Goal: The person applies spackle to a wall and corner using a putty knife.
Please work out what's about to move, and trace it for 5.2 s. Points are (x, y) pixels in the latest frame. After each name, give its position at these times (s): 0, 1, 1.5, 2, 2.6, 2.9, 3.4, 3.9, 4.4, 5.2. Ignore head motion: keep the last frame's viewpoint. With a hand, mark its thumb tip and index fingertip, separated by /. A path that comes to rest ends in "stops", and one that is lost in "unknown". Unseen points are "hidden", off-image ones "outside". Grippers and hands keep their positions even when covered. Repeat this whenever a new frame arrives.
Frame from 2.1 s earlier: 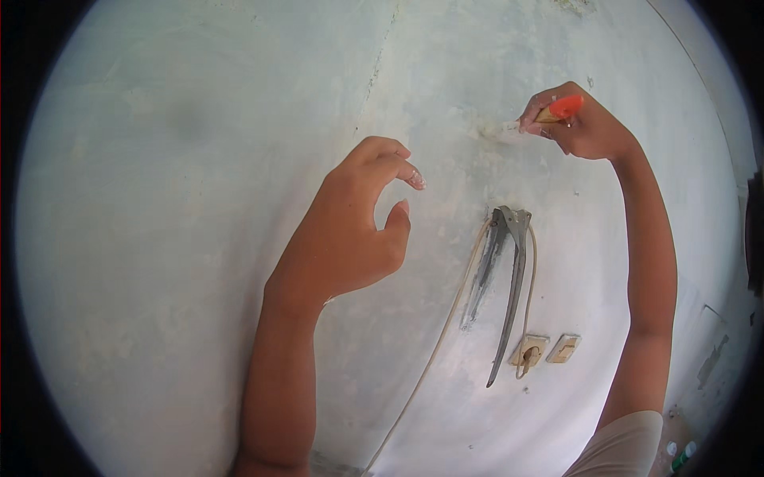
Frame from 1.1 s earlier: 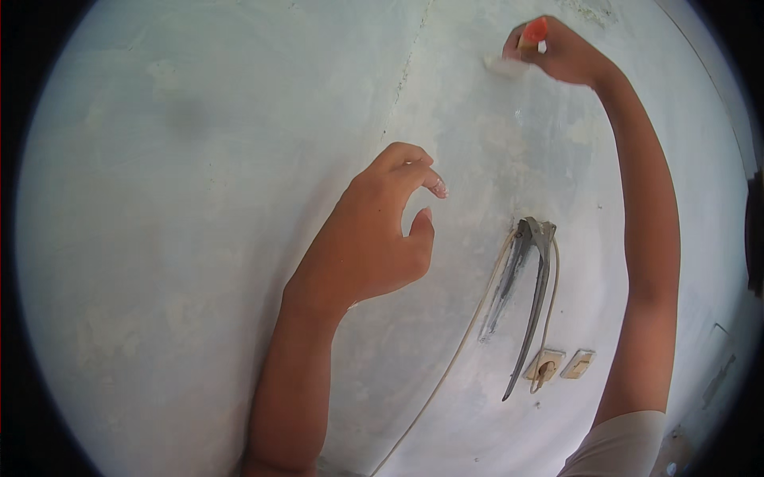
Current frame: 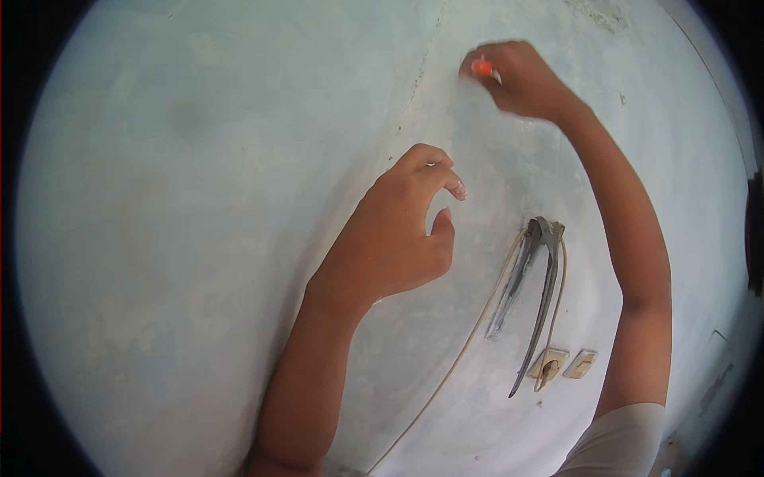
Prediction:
paintbrush with orange-tipped wooden handle: (476, 69) outside (456, 95) (537, 33) (536, 106) (525, 21) (549, 64) (566, 126) (513, 205) (522, 106)
left hand: (435, 219)/(456, 203) (435, 220)/(454, 204) (434, 220)/(454, 203) (439, 220)/(459, 207) (436, 219)/(456, 205) (434, 224)/(454, 207) (435, 217)/(459, 201) (437, 226)/(466, 211) (434, 228)/(462, 214) (418, 198)/(436, 177)
right hand: (484, 72)/(472, 70) outside (455, 100)/(454, 103) (545, 34)/(537, 28) (545, 108)/(536, 102) (529, 20)/(525, 20) (558, 71)/(548, 69) (571, 124)/(564, 125) (532, 216)/(508, 212) (531, 113)/(519, 113)

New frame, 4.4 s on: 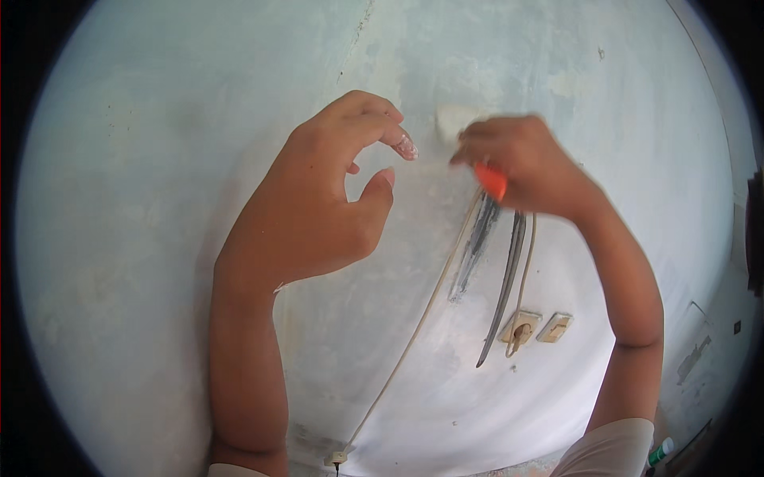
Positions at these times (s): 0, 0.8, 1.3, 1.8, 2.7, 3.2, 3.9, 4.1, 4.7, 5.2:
paintbrush with orange-tipped wooden handle: (473, 153) (482, 44) (411, 158) (422, 102) (468, 156) (438, 212) (369, 361) (388, 439) outside outside
left hand: (371, 178)/(404, 159) (352, 144)/(373, 119) (325, 132)/(353, 96) (335, 128)/(358, 92) (385, 171)/(420, 148) (410, 195)/(438, 168) (348, 399)/(355, 379) (381, 467)/(401, 462) outside outside
right hand: (495, 165)/(467, 161) (494, 53)/(478, 51) (412, 163)/(407, 163) (424, 115)/(414, 108) (464, 181)/(455, 164) (456, 224)/(442, 217) (369, 385)/(362, 379) (392, 439)/(386, 439) outside outside

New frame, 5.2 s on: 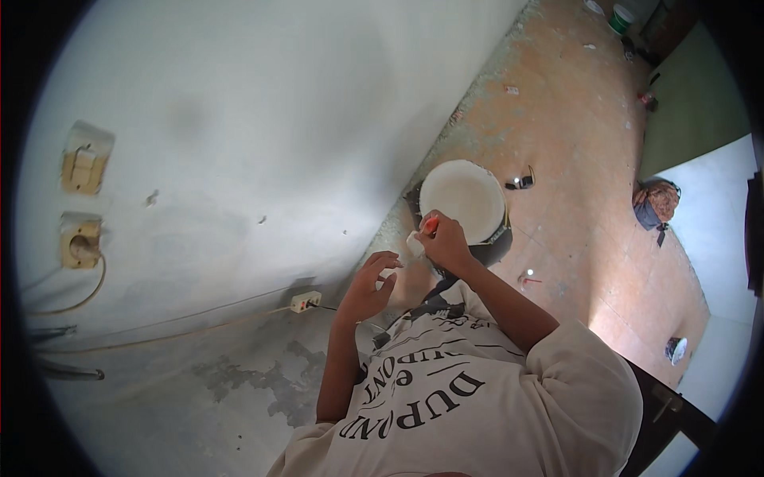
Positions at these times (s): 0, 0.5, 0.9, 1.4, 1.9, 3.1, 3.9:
paintbrush with orange-tipped wooden handle: (424, 233) (460, 210) (462, 212) (457, 210) (458, 207) (446, 226) (434, 205)
left hand: (393, 277)/(400, 265) (403, 276)/(409, 265) (408, 283)/(413, 273) (412, 284)/(417, 274) (417, 286)/(422, 275) (426, 273)/(428, 262) (432, 246)/(421, 234)
right hand: (418, 236)/(423, 227) (456, 213)/(462, 211) (464, 208)/(464, 211) (460, 212)/(457, 214) (460, 204)/(456, 205) (448, 234)/(444, 224) (454, 215)/(444, 212)

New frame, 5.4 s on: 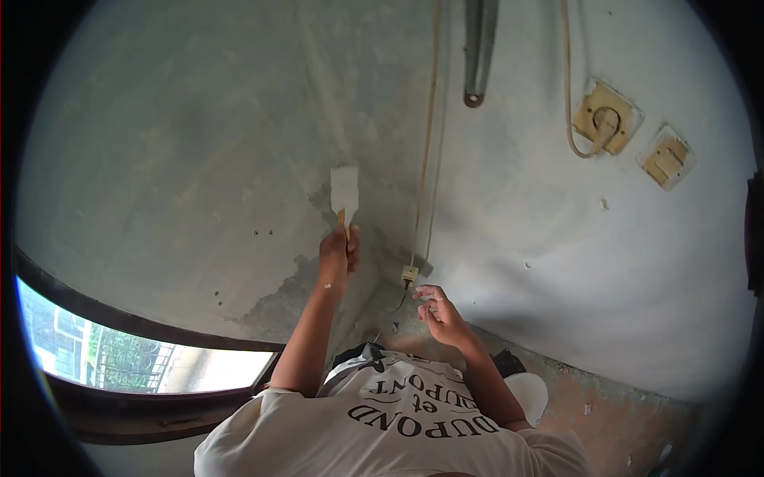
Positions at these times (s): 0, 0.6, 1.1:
paintbrush with orange-tipped wooden handle: (344, 212) (350, 180) (332, 151)
left hand: (341, 229)/(358, 236) (349, 189)/(355, 197) (334, 151)/(339, 167)
right hand: (420, 310)/(419, 289) (376, 270)/(374, 257) (376, 269)/(378, 258)

